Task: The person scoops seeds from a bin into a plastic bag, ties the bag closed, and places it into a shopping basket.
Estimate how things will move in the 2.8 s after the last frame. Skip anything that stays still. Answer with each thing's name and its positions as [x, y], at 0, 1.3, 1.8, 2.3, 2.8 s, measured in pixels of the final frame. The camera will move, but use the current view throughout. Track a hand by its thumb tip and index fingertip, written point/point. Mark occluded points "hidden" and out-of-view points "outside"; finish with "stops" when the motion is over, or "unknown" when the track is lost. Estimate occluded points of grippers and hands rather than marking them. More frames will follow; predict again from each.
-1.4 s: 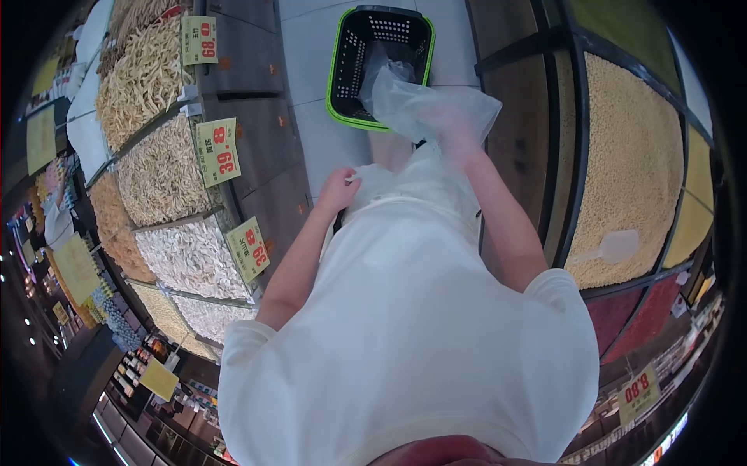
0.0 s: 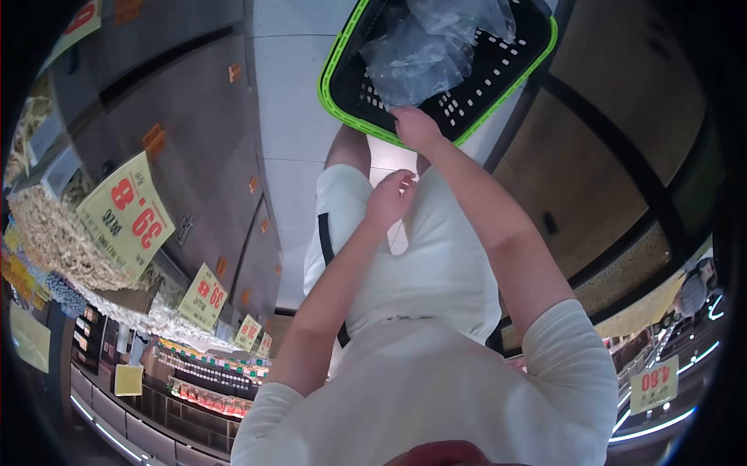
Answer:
clear plastic bag of seeds: hidden hidden [408, 76] [475, 119] [517, 452]
left hand: [415, 185]/[413, 177] [426, 154]/[421, 147] [428, 158]/[422, 151] [424, 194]/[427, 187] [531, 363]/[544, 321]
right hand: [402, 123]/[397, 112] [410, 77]/[415, 64] [422, 79]/[420, 74] [483, 160]/[484, 149] outside

